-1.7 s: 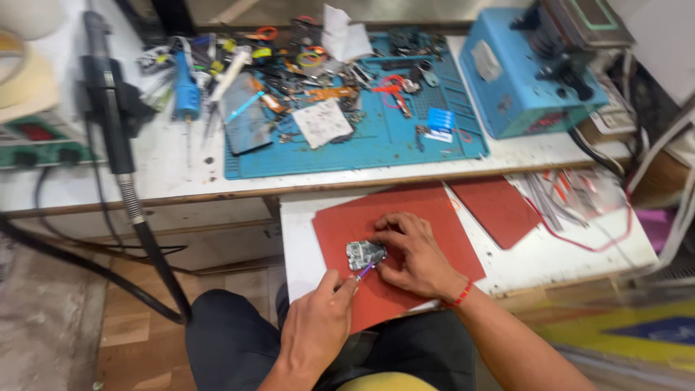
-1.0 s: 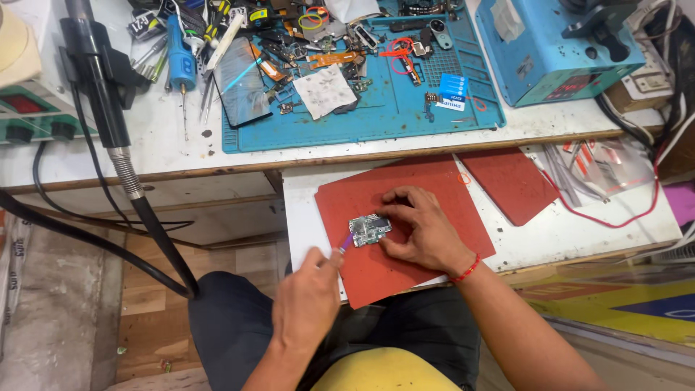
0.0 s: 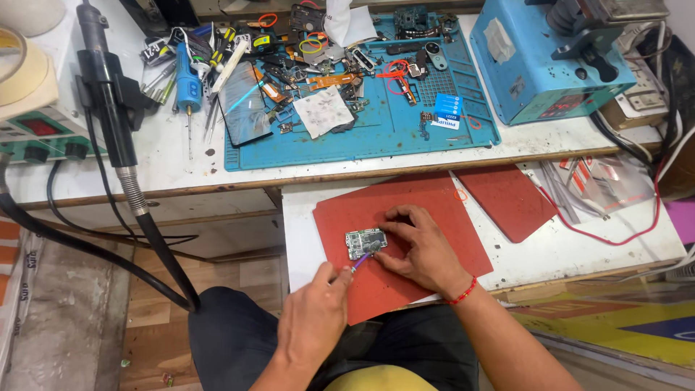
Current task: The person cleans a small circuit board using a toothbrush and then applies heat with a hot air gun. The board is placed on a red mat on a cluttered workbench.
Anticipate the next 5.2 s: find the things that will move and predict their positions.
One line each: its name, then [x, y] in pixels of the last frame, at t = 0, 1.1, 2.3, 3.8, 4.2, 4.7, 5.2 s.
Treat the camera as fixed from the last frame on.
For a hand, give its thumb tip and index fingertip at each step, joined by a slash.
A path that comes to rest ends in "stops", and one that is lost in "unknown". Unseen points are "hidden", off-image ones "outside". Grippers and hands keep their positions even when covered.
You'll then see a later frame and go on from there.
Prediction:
purple and green toothbrush: [351, 272] [331, 274] [335, 272] [336, 273] [342, 278] [336, 276] [328, 267]
left hand: [346, 283]/[349, 272] [324, 288]/[333, 273] [332, 281]/[340, 273] [329, 286]/[335, 276] [338, 290]/[337, 280] [331, 288]/[334, 276] [324, 279]/[327, 268]
right hand: [380, 255]/[382, 224] [380, 260]/[377, 232] [380, 259]/[377, 229] [375, 257]/[376, 227] [378, 265]/[372, 233] stops

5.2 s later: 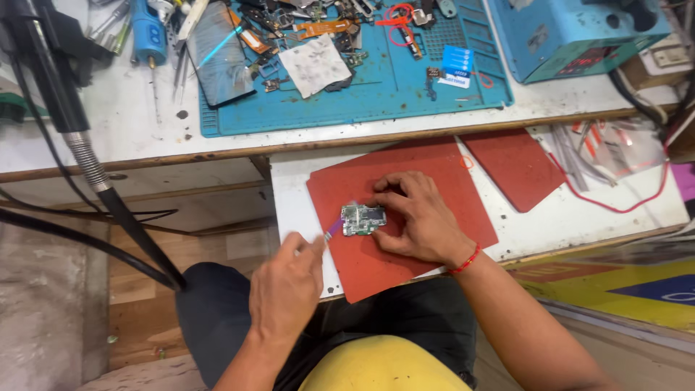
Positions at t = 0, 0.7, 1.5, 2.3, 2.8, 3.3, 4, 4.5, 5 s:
purple and green toothbrush: [325, 238] [322, 236] [342, 255] [322, 239] [343, 253] [340, 251] [329, 245] [329, 241] [370, 274]
left hand: [321, 251]/[323, 239] [318, 248]/[318, 242] [337, 266]/[336, 255] [316, 256]/[319, 240] [336, 265]/[336, 254] [332, 267]/[336, 251] [319, 262]/[328, 242] [322, 257]/[326, 245] [357, 268]/[373, 270]
right hand: [378, 234]/[370, 202] [377, 235]/[369, 204] [377, 235]/[368, 202] [377, 234]/[369, 203] [376, 233]/[368, 201] [377, 235]/[370, 203] [382, 236]/[374, 206] [383, 238]/[374, 208] [366, 297]/[360, 282]

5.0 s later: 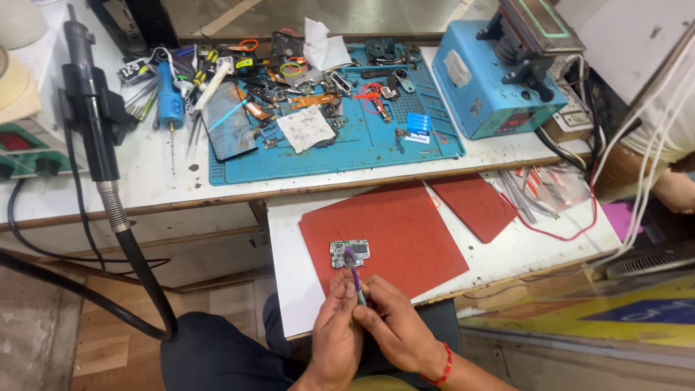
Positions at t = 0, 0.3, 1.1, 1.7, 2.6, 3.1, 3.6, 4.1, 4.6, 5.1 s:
purple and green toothbrush: [359, 293] [396, 276] [367, 264] [369, 262] [362, 271] [358, 263] [366, 262] [367, 280] [358, 271] [363, 254]
left hand: [348, 289]/[362, 290] [345, 272]/[328, 234] [341, 274]/[321, 255] [345, 273]/[320, 254] [337, 272]/[323, 250] [335, 275]/[318, 254] [336, 275]/[312, 244] [338, 275]/[313, 241] [335, 272]/[319, 246] [337, 270]/[320, 248]
right hand: [357, 312]/[351, 301] [400, 295]/[394, 271] [388, 298]/[365, 260] [388, 283]/[366, 251] [379, 292]/[357, 262] [386, 288]/[358, 258] [393, 286]/[364, 253] [397, 300]/[363, 270] [382, 291]/[357, 268] [385, 276]/[359, 247]

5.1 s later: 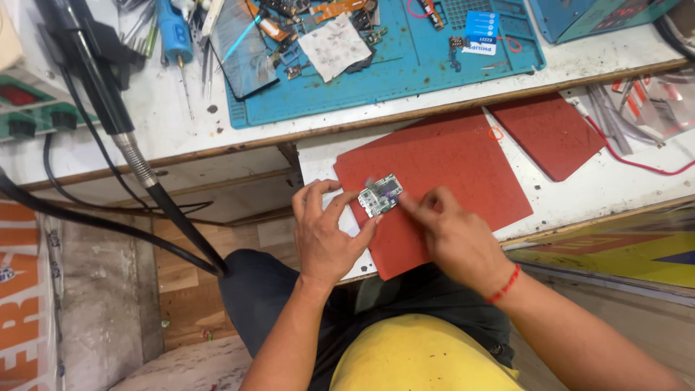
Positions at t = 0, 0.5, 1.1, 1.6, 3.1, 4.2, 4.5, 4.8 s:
purple and green toothbrush: [405, 202] [406, 201] [412, 205] [411, 203] [402, 218] [418, 214] [414, 203] [401, 219]
right hand: [430, 225]/[401, 194] [432, 227]/[406, 194] [435, 230]/[416, 198] [441, 236]/[417, 198] [431, 241]/[397, 212] [441, 237]/[414, 204] [437, 234]/[413, 199] [428, 243]/[401, 215]

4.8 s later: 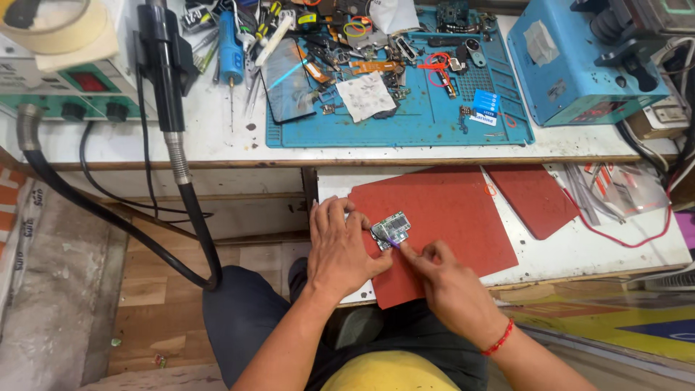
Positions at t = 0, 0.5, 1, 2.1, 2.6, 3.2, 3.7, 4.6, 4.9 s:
purple and green toothbrush: [403, 250] [424, 237] [408, 238] [444, 241] [451, 232] [447, 241] [483, 233] [510, 239] [510, 239]
left hand: [386, 254]/[363, 228] [385, 251]/[363, 227] [384, 252]/[365, 223] [397, 250]/[375, 224] [398, 249]/[373, 224] [393, 251]/[373, 228] [391, 253]/[371, 226] [519, 348]/[511, 314] [446, 265]/[418, 241]
right hand: [426, 275]/[403, 246] [440, 264]/[415, 231] [420, 264]/[397, 235] [443, 270]/[426, 235] [439, 263]/[425, 228] [439, 266]/[421, 236] [472, 247]/[478, 219] [460, 287]/[456, 290] [481, 294]/[477, 302]

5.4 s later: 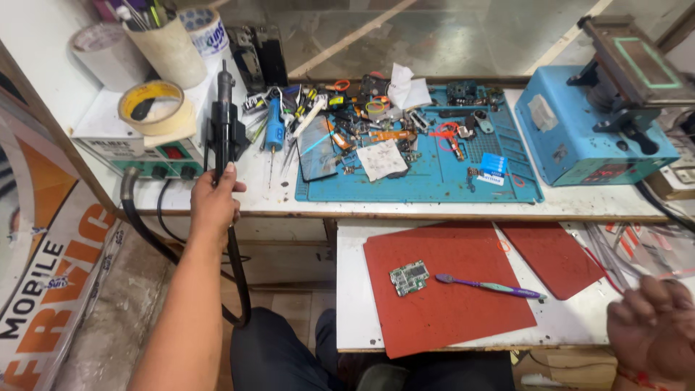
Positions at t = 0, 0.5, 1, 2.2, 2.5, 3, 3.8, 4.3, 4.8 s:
black hot air gun with hose: [223, 136] [219, 123] [409, 285] [346, 267] [352, 269] [349, 270] [356, 275] [359, 285] [362, 283]
left hand: [233, 167]/[233, 177] [232, 157]/[238, 171] [373, 300]/[368, 276] [372, 252]/[382, 257] [376, 255]/[385, 259] [372, 254]/[381, 257] [383, 263]/[390, 263] [382, 269]/[388, 268] [379, 270]/[383, 267]
right hand: [680, 319]/[671, 310] [557, 292]/[567, 314] [418, 307]/[437, 273] [450, 287]/[436, 258] [441, 285]/[423, 257] [435, 282]/[422, 259] [434, 283]/[426, 260] [442, 284]/[429, 261] [437, 277]/[424, 256]

